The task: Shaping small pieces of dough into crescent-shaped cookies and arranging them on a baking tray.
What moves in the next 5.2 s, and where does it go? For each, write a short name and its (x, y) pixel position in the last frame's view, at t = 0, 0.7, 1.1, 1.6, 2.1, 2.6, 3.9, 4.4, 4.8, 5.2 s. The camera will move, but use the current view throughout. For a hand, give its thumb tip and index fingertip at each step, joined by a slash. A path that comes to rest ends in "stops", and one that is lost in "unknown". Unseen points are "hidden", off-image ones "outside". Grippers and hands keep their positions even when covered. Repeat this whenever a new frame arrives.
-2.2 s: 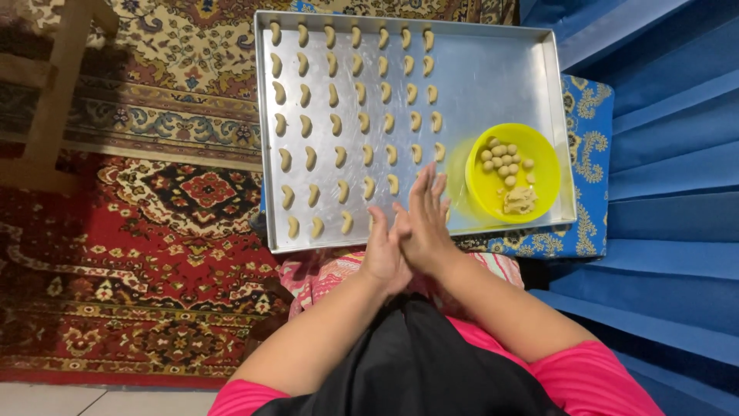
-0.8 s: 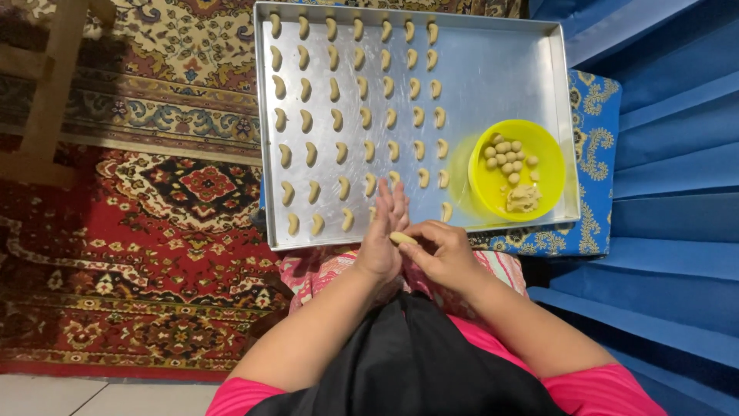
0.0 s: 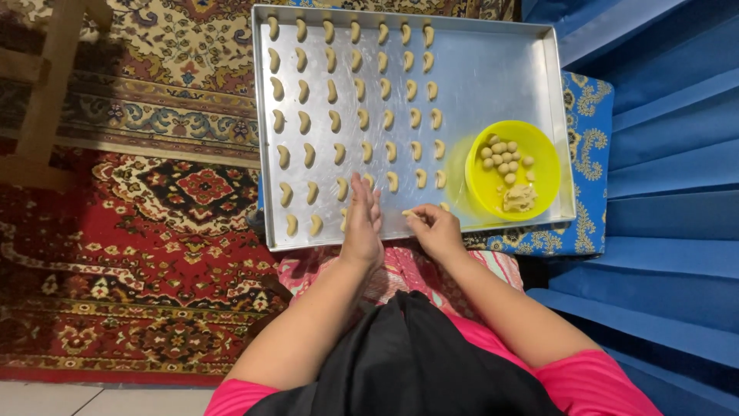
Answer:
small piece of cookie dough: (409, 214) (397, 208) (396, 208) (393, 207) (393, 208) hidden (383, 202) stops
left hand: (351, 184)/(350, 173) (349, 185)/(344, 182) (351, 186)/(345, 183) (350, 186)/(346, 183) (351, 186)/(349, 184) (367, 193)/(377, 188) (394, 198)/(392, 198) (397, 178)/(417, 180) (383, 189)/(429, 183) (387, 197)/(435, 192)
right hand: (410, 222)/(410, 216) (400, 215)/(412, 212) (396, 213)/(402, 206) (392, 215)/(401, 209) (391, 215)/(399, 210) (436, 219)/(440, 210) (451, 161)/(457, 159) (410, 237)/(410, 226) (402, 242)/(414, 185) (414, 206)/(444, 157)

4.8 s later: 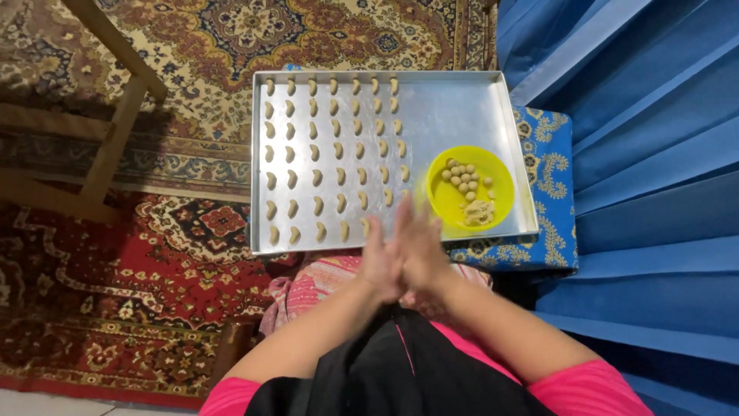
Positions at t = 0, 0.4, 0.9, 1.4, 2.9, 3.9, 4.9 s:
left hand: (366, 214)/(408, 211) (371, 223)/(416, 220) (382, 231)/(425, 231) (388, 238)/(426, 242) (368, 227)/(403, 220) (359, 225)/(414, 221) (391, 238)/(385, 228)
right hand: (385, 263)/(396, 214) (395, 231)/(422, 190) (370, 310)/(396, 223) (394, 273)/(407, 226) (401, 243)/(428, 200) (387, 265)/(415, 207) (401, 275)/(403, 271)

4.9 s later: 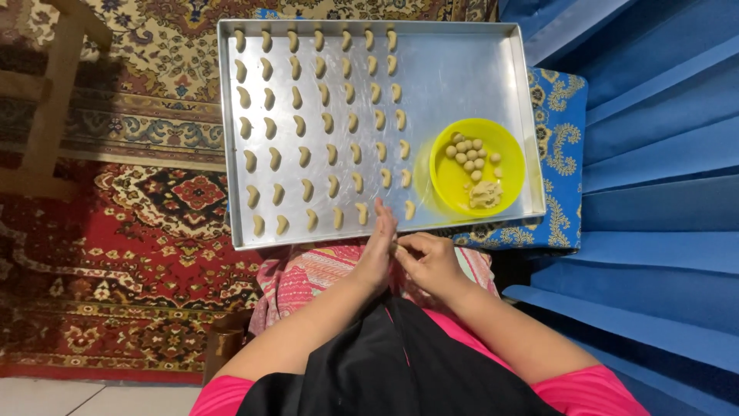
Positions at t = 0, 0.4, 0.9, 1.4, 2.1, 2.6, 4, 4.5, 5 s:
small piece of cookie dough: (396, 243) (406, 205) (396, 203) (395, 210) stops
left hand: (382, 214)/(374, 198) (349, 205)/(342, 197) (353, 206)/(342, 201) (349, 206)/(340, 202) (356, 194)/(372, 192) (329, 197)/(377, 192) (369, 204)/(415, 201) (379, 319)/(381, 228) (366, 208)/(410, 196)
right hand: (394, 252)/(395, 248) (405, 215)/(411, 209) (389, 216)/(404, 213) (440, 179)/(442, 179) (393, 215)/(398, 193) (367, 298)/(355, 222) (393, 224)/(422, 162) (381, 229)/(411, 176) (389, 212)/(426, 165)

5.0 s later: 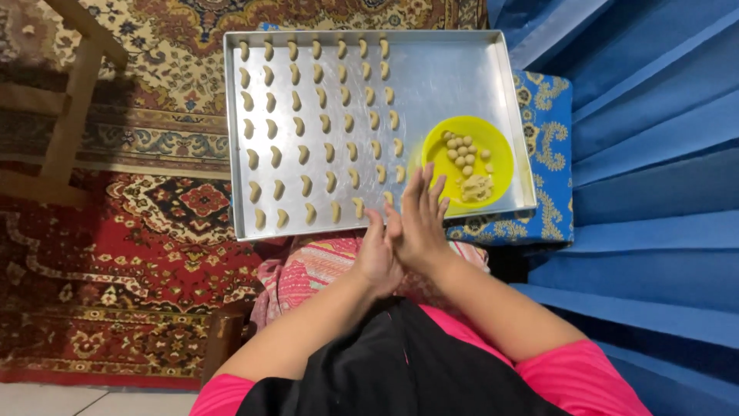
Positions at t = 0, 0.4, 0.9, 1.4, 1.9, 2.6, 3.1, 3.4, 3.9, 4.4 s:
small piece of cookie dough: hidden hidden hidden (388, 246) (398, 250) (402, 220) (437, 206) (418, 212) (405, 212) (427, 181)
left hand: (363, 209)/(405, 198) (361, 210)/(409, 205) (355, 198)/(412, 186) (349, 213)/(383, 207) (384, 219)/(379, 207) (349, 200)/(360, 199) (349, 201)/(361, 200) (350, 203)/(362, 201) (354, 202)/(366, 202) (357, 205)/(370, 204)
right hand: (385, 213)/(419, 168) (376, 278)/(401, 191) (388, 238)/(406, 178) (389, 255)/(390, 240) (400, 259)/(401, 251) (408, 229)/(416, 225) (447, 215)/(450, 213) (425, 222)/(429, 216) (413, 223)/(417, 218) (433, 191)/(437, 189)

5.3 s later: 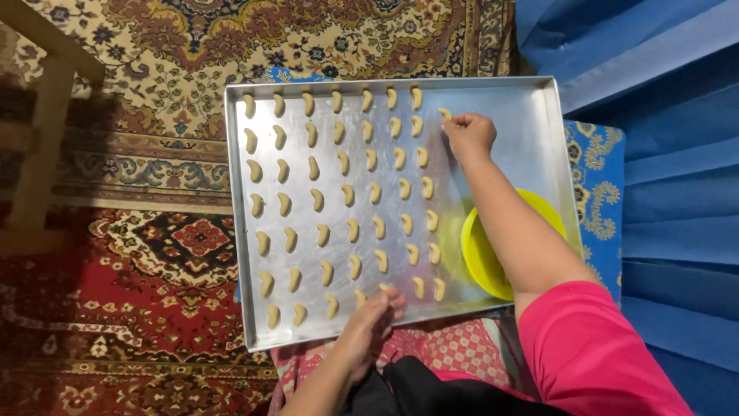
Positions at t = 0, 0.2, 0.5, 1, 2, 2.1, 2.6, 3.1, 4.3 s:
cluster of small dough balls: (502, 246) (502, 246) (502, 246) (502, 246) (502, 246) (502, 246) (488, 227) (479, 251) (470, 208)
small piece of cookie dough: (446, 114) (443, 103) (438, 98) (433, 114) stops
left hand: (383, 301)/(398, 294) (382, 298)/(398, 296) (378, 297)/(396, 295) (389, 306)/(397, 298) (379, 300)/(375, 294) (374, 300)/(371, 297) (361, 307)/(361, 306) (354, 306)/(352, 306) (363, 317)/(361, 313)
right hand: (446, 123)/(451, 127) (443, 111)/(449, 115) (435, 104)/(444, 110) (477, 161)/(481, 156) (464, 224)/(494, 198) (455, 224)/(479, 196) (471, 218)/(474, 210) (459, 260)/(461, 239) (447, 208)/(459, 187)

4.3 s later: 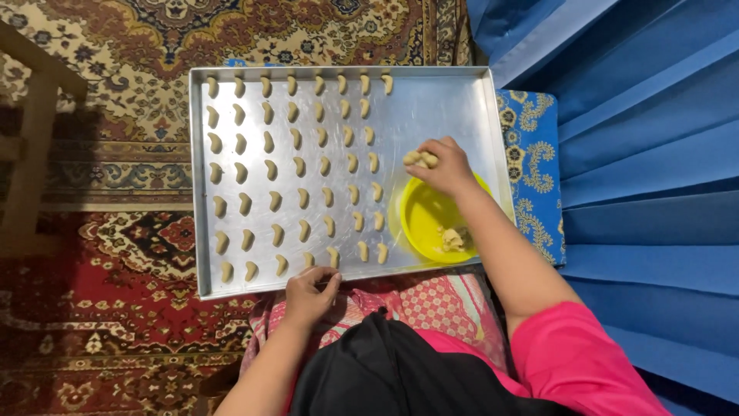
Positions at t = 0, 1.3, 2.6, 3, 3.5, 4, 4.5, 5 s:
yellow plastic bowl: (448, 215) (448, 215) (543, 205) (538, 209) (555, 214) stops
cluster of small dough balls: (421, 159) (414, 166) (408, 180) stops
small dough ball: hidden hidden hidden hidden hidden (426, 182) (402, 280) hidden
left hand: (338, 276)/(337, 274) (337, 280)/(336, 279) (399, 277)/(398, 277) (392, 286)/(390, 291) (410, 286)/(411, 271) (379, 227)/(388, 226) (377, 237)/(423, 245) (367, 259)/(390, 243)
right hand: (410, 172)/(420, 151) (427, 177)/(426, 164) (548, 241)/(555, 238) (545, 245)/(553, 244) (508, 225)/(528, 207) (426, 188)/(427, 175) (399, 277)/(408, 218) (367, 347)/(388, 260)

